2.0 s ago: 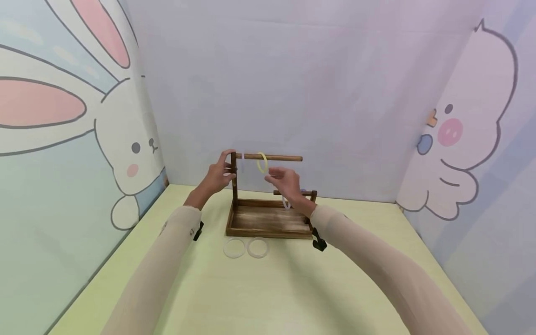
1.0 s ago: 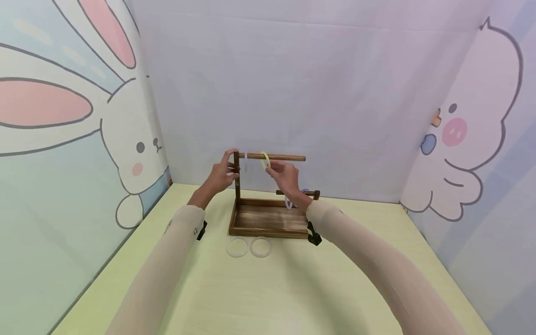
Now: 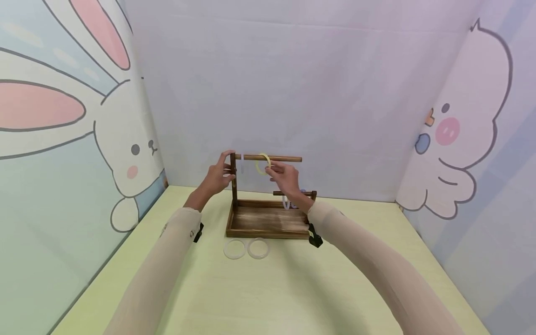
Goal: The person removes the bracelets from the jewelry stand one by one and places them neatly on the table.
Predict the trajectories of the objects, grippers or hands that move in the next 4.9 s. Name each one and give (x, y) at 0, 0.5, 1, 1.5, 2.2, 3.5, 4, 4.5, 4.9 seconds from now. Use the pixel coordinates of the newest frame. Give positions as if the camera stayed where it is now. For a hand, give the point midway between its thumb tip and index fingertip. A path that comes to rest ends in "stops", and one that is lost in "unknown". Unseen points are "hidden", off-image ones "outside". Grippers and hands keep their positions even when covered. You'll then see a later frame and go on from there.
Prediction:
yellow bangle: (263, 164) (268, 164) (274, 165) (279, 165) (290, 166) (303, 166) (305, 171) (298, 175) (295, 179)
right hand: (266, 165) (273, 166) (279, 166) (284, 167) (295, 168) (309, 168) (310, 173) (305, 176) (302, 180)

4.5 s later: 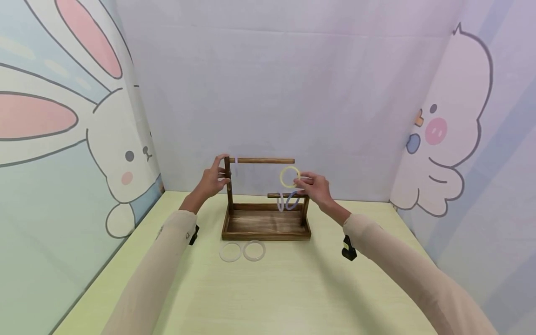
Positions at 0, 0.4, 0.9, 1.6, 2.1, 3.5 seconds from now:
yellow bangle: (291, 177) (288, 181) (283, 189) (280, 206) (279, 221) (276, 246)
right hand: (297, 178) (295, 182) (291, 191) (289, 207) (287, 223) (283, 246)

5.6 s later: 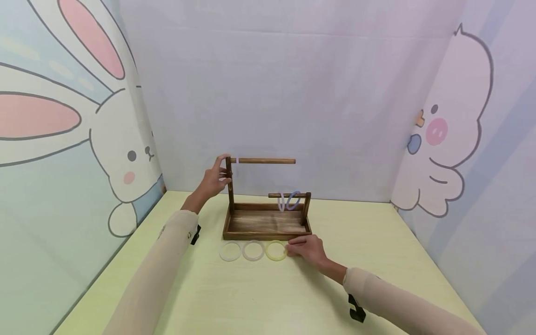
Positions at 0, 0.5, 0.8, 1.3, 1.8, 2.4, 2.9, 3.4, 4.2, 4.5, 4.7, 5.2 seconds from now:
right hand: (288, 248) (287, 242) (283, 234) (271, 221) (266, 214) (261, 204) (255, 193) (255, 183) (243, 178) (241, 174) (238, 173) (235, 170)

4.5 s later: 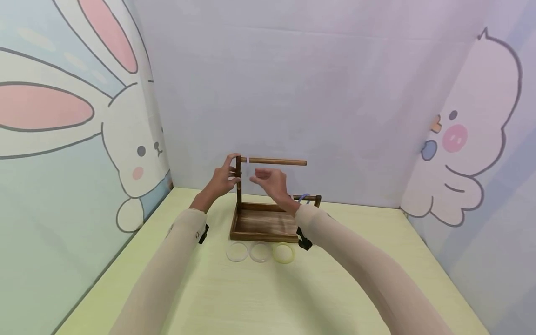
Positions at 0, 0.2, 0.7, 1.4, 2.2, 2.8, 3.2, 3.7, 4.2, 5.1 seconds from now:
lavender bangle: (248, 167) (248, 167) (247, 167) (248, 167) (252, 167) (258, 168) (264, 168) (275, 169) (283, 169) (297, 170)
right hand: (251, 174) (249, 173) (246, 170) (246, 168) (252, 167) (261, 169) (268, 169) (280, 170) (289, 170) (303, 172)

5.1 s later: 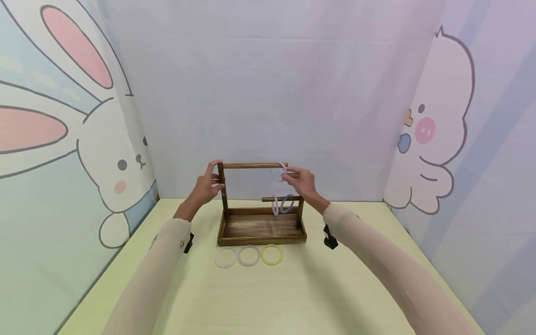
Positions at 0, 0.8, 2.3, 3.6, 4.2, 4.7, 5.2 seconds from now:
lavender bangle: (279, 172) (288, 173) (296, 195) (293, 241) (294, 249) (294, 252) (294, 254)
right hand: (284, 173) (295, 171) (305, 193) (303, 239) (301, 248) (303, 251) (305, 251)

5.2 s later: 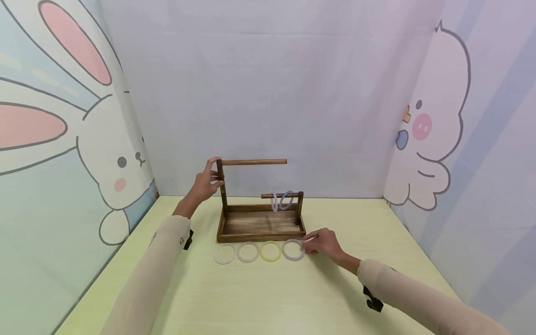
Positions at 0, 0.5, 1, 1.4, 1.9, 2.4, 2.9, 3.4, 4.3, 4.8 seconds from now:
right hand: (304, 247) (304, 247) (303, 245) (302, 240) (296, 229) (289, 222) (284, 216) (278, 214) (272, 212) (272, 211)

